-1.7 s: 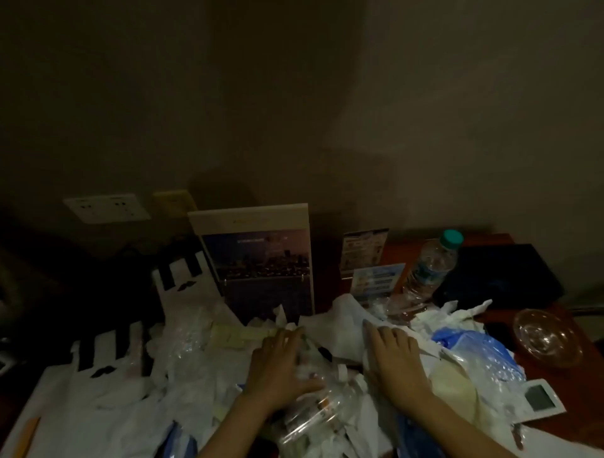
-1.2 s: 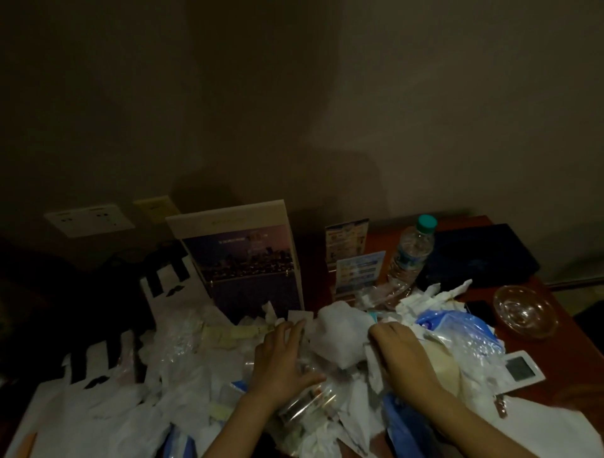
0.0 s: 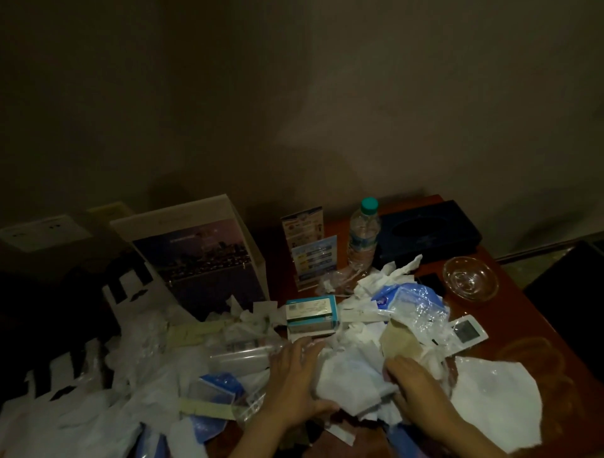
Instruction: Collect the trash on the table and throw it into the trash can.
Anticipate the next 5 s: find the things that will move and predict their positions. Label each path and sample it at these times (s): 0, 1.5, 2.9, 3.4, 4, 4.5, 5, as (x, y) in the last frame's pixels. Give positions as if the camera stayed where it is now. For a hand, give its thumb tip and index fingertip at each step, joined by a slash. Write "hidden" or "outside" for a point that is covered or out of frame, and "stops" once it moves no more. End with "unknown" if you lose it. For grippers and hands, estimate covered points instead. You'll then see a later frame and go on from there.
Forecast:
bundle of crumpled white paper: (354, 376) (430, 384) (412, 379) (419, 371) (451, 370) (596, 401) outside
left hand: (341, 404)/(324, 335) (388, 388)/(388, 332) (370, 376)/(368, 328) (376, 362)/(368, 349) (384, 345)/(379, 336) (476, 349)/(470, 334) outside
right hand: (385, 388)/(387, 382) (466, 416)/(462, 395) (440, 409)/(445, 402) (452, 399)/(448, 392) (490, 366)/(506, 374) outside outside

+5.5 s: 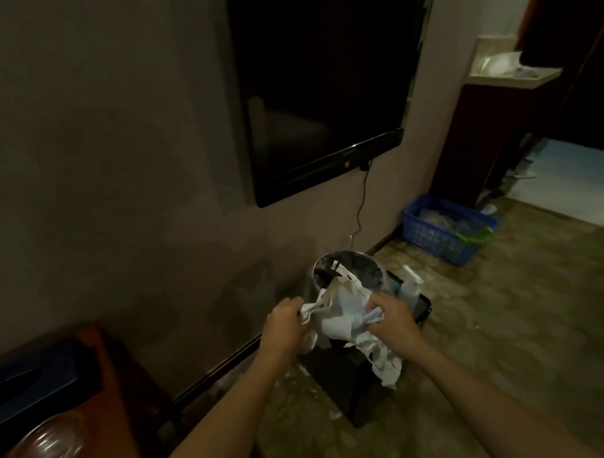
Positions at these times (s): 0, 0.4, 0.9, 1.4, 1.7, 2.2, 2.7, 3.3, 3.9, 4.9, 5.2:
bundle of crumpled white paper: (346, 314) (370, 263) (363, 250) (360, 257) (355, 267) (349, 272) (354, 251) (383, 249) hidden hidden hidden
left hand: (311, 312)/(308, 314) (343, 263)/(337, 268) (339, 264)/(335, 266) (346, 271)/(337, 269) (344, 278)/(334, 276) (347, 291)/(334, 282) (349, 270)/(336, 264) (336, 288)/(321, 280) outside outside outside
right hand: (372, 326)/(371, 319) (387, 272)/(388, 265) (373, 258)/(373, 249) (361, 267)/(358, 265) (355, 275)/(348, 276) (358, 290)/(347, 280) (359, 268)/(348, 261) (354, 276)/(344, 269) outside outside outside

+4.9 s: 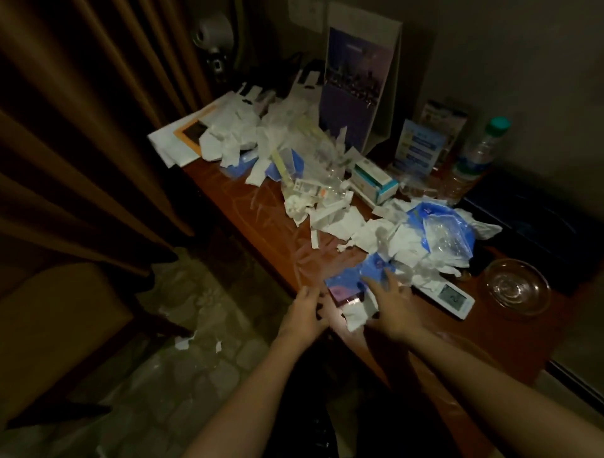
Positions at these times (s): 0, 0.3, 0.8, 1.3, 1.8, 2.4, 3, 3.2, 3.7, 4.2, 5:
bundle of torn white tissues: (396, 244) (396, 244) (396, 244) (392, 231) (405, 238) (406, 239) (395, 228) (377, 227) (373, 247) (371, 256) (381, 240)
blue and pink wrapper: (357, 280) (348, 297) (388, 247) (416, 243) (416, 274) (409, 268) (409, 265) (400, 257) (402, 245) (394, 239) (411, 233)
blue and clear plastic bag: (442, 231) (442, 231) (442, 231) (442, 231) (449, 235) (446, 240) (441, 230) (439, 227) (438, 237) (437, 236) (454, 239)
left hand: (329, 315)/(327, 290) (309, 277)/(314, 260) (332, 245)/(341, 228) (348, 236)/(358, 221) (370, 242)/(405, 210) (391, 234)/(396, 224) (378, 220)/(386, 208) (360, 223)/(364, 207) (347, 226)/(360, 199) (349, 231)/(365, 208) (359, 216)/(373, 201)
right hand: (367, 317)/(362, 276) (359, 298)/(356, 280) (386, 253)/(388, 243) (419, 239)/(425, 228) (414, 263)/(423, 251) (413, 261)/(418, 252) (412, 254)/(426, 227) (402, 246)/(428, 220) (407, 251)/(416, 248) (409, 248)/(420, 208) (428, 238)/(420, 227)

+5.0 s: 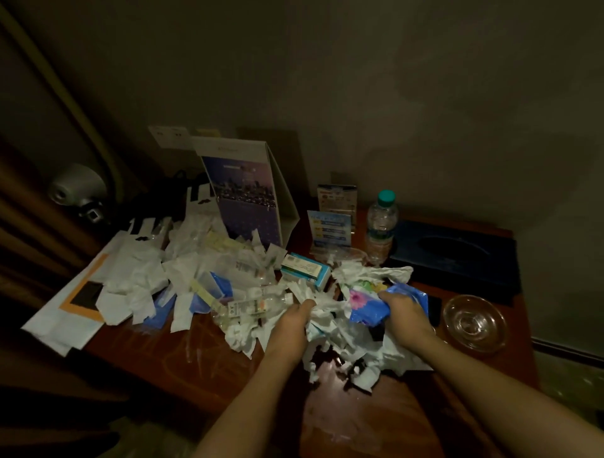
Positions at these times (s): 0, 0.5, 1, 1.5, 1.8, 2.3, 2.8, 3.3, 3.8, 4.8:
bundle of torn white tissues: (344, 330) (357, 325) (406, 357) outside outside outside outside outside outside outside
blue and pink wrapper: (367, 308) (400, 307) (492, 361) outside outside outside outside outside hidden hidden
blue and clear plastic bag: (408, 298) (459, 311) (582, 397) outside outside hidden outside outside outside outside
left hand: (313, 328)/(318, 303) (326, 305)/(342, 284) (380, 336)/(408, 325) outside outside outside outside outside outside outside
right hand: (387, 314)/(374, 304) (421, 325)/(413, 300) (518, 396)/(510, 368) outside outside outside outside outside outside outside

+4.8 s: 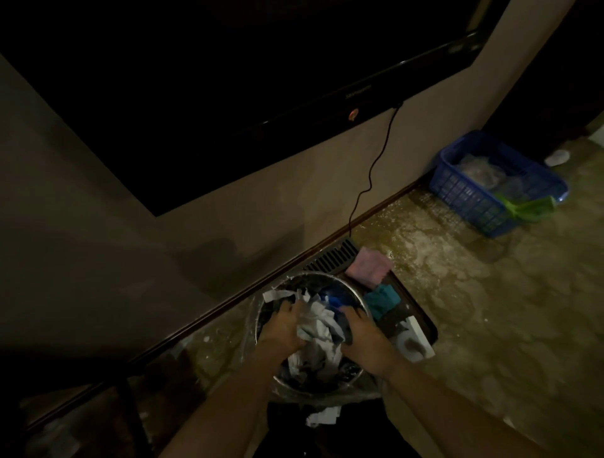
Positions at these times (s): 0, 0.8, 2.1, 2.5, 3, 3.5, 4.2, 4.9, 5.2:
bundle of torn white tissues: (319, 335) (325, 373) (325, 373) (325, 373) (325, 373) (325, 373) hidden hidden hidden
small twisted paper scrap: (324, 416) (333, 454) (316, 439) (330, 348) hidden hidden hidden hidden hidden
left hand: (306, 342)/(302, 296) outside/(279, 440) outside/(268, 435) (258, 440)/(254, 406) outside outside unknown
right hand: (337, 342)/(337, 305) outside/(358, 444) outside (342, 380)/(341, 364) (314, 420)/(309, 395) outside unknown

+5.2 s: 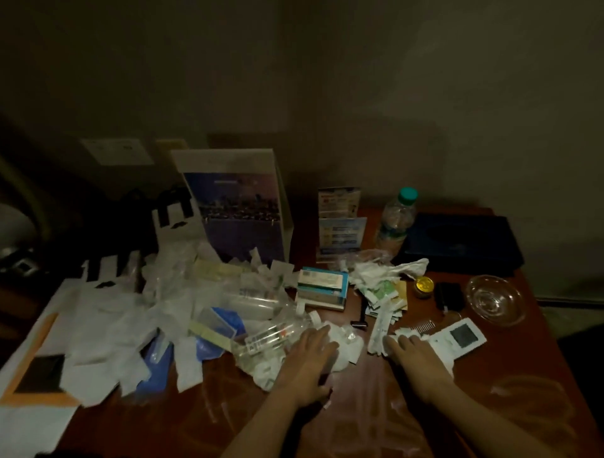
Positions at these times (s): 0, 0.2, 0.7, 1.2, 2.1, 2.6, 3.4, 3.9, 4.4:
white remote control: (456, 341) (442, 336) stops
empty clear bottle with white cap: (274, 338) (268, 335) (265, 339) (269, 341) (269, 341) (269, 341) (285, 338) (288, 336) (293, 334)
wad of tissue and clear plastic: (382, 270) (382, 270) (382, 270) (382, 270) (380, 273) (380, 279) (403, 382) (429, 404) (375, 396)
white tissue scraps: (340, 344) (337, 344) (342, 342) (339, 354) (338, 359) (337, 359) (361, 383) (377, 384) (341, 393)
left hand: (329, 381)/(336, 339) (318, 378)/(332, 336) (316, 343)/(329, 332) (320, 339)/(333, 328) (320, 342)/(334, 328) (323, 385)/(332, 355) (344, 371)/(369, 343) (366, 378)/(385, 372) (327, 397)/(334, 387)
right hand: (391, 394)/(382, 333) (386, 393)/(379, 344) (387, 392)/(379, 337) (371, 387)/(367, 365) (367, 297)/(363, 284) (378, 288)/(374, 269) (402, 408)/(399, 376) (440, 417)/(436, 394) (398, 407)/(383, 391)

